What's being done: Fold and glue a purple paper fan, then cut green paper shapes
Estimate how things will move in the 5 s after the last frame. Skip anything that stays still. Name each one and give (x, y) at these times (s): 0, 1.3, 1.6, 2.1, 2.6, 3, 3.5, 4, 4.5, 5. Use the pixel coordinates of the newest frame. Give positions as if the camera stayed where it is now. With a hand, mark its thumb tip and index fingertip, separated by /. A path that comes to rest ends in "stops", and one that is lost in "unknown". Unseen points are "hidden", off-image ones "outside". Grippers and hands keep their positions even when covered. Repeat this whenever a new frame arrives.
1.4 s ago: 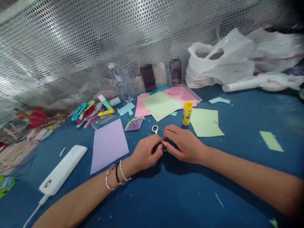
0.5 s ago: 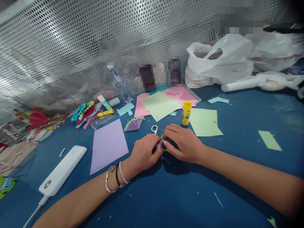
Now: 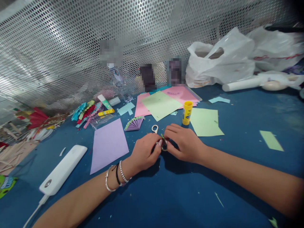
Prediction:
left hand: (161, 142)/(161, 146) (160, 134)/(160, 136) (158, 131)/(156, 137) (159, 133)/(159, 137) (160, 133)/(162, 135) (161, 135)/(162, 136) (161, 135)/(160, 137) (159, 132)/(159, 135) (160, 133)/(163, 132) (162, 136)/(163, 139)
right hand: (166, 142)/(168, 143) (166, 139)/(166, 141) (167, 137)/(163, 132) (166, 135)/(164, 135) (167, 132)/(166, 133) (165, 133)/(165, 131) (166, 130)/(163, 131) (166, 132)/(161, 133) (166, 128)/(165, 138) (166, 127)/(164, 130)

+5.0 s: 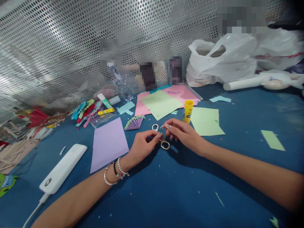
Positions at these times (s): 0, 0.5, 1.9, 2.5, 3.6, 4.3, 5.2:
left hand: (162, 135)/(163, 138) (162, 137)/(164, 137) (161, 134)/(164, 131) stops
right hand: (167, 126)/(164, 129) (169, 128)/(166, 129) (167, 131)/(164, 131) stops

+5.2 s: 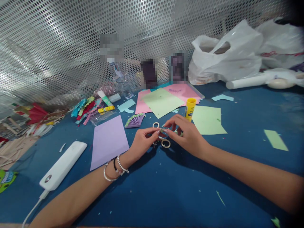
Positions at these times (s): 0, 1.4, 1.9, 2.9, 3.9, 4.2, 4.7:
yellow glue stick: (190, 108) (187, 106) (195, 101) (189, 104) (179, 121) (176, 124) (174, 121)
yellow glue stick cap: (189, 118) (185, 121) (188, 117) (178, 121) stops
left hand: (160, 132)/(163, 130) (160, 129)/(162, 133) (160, 128)/(162, 132) (158, 126)/(161, 132) (159, 129)/(161, 131) (159, 129)/(163, 130) (161, 133)/(164, 128)
right hand: (167, 130)/(166, 129) (179, 109)/(182, 108) (188, 103)/(188, 100) (183, 107)/(181, 106) (170, 127)/(170, 120) (169, 130)/(166, 122) (168, 128)/(166, 123)

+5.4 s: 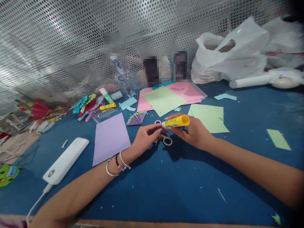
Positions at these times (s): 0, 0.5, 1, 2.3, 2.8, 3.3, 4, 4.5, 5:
yellow glue stick: (176, 122) (176, 127) (176, 136) (177, 138) (177, 139) (177, 135) (176, 137) (177, 136) (177, 132)
left hand: (162, 130)/(165, 125) (159, 125)/(164, 127) (161, 125)/(157, 137) (161, 125)/(157, 137) (161, 126)/(157, 137) (155, 123)/(153, 134) (161, 128)/(158, 138) stops
right hand: (170, 127)/(168, 121) (170, 131)/(168, 123) (169, 141)/(167, 131) (170, 144)/(166, 133) (169, 144)/(166, 134) (169, 140)/(168, 131) (169, 143)/(166, 132) (170, 142)/(167, 132) (170, 139)/(168, 130)

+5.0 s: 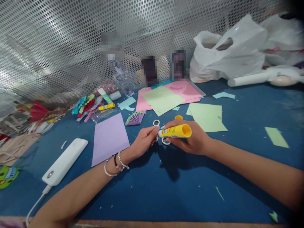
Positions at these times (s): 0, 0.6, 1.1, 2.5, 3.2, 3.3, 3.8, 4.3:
yellow glue stick: (175, 132) (176, 130) (176, 132) (174, 131) (188, 107) (187, 107) (185, 107) (184, 108)
left hand: (160, 128)/(157, 139) (159, 127)/(156, 138) (158, 127)/(155, 138) (158, 127)/(155, 137) (155, 124)/(153, 136) stops
right hand: (168, 139)/(165, 129) (169, 137)/(166, 129) (170, 140)/(166, 130) (168, 139)/(165, 132) (180, 108)/(180, 109) (179, 109)/(180, 110) (177, 110)/(180, 110) (176, 112)/(180, 113)

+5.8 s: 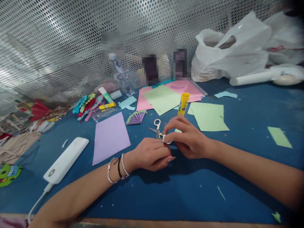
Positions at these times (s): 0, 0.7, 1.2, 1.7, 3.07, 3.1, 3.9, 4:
left hand: (168, 157)/(167, 161) (166, 153)/(164, 156) (167, 156)/(163, 159) (169, 157)/(163, 161) (171, 158)/(160, 162) (171, 158)/(160, 162) (168, 154)/(160, 159) (168, 156)/(161, 160)
right hand: (178, 140)/(167, 143) (171, 142)/(166, 144) (170, 143)/(168, 144) (169, 145)/(167, 145) stops

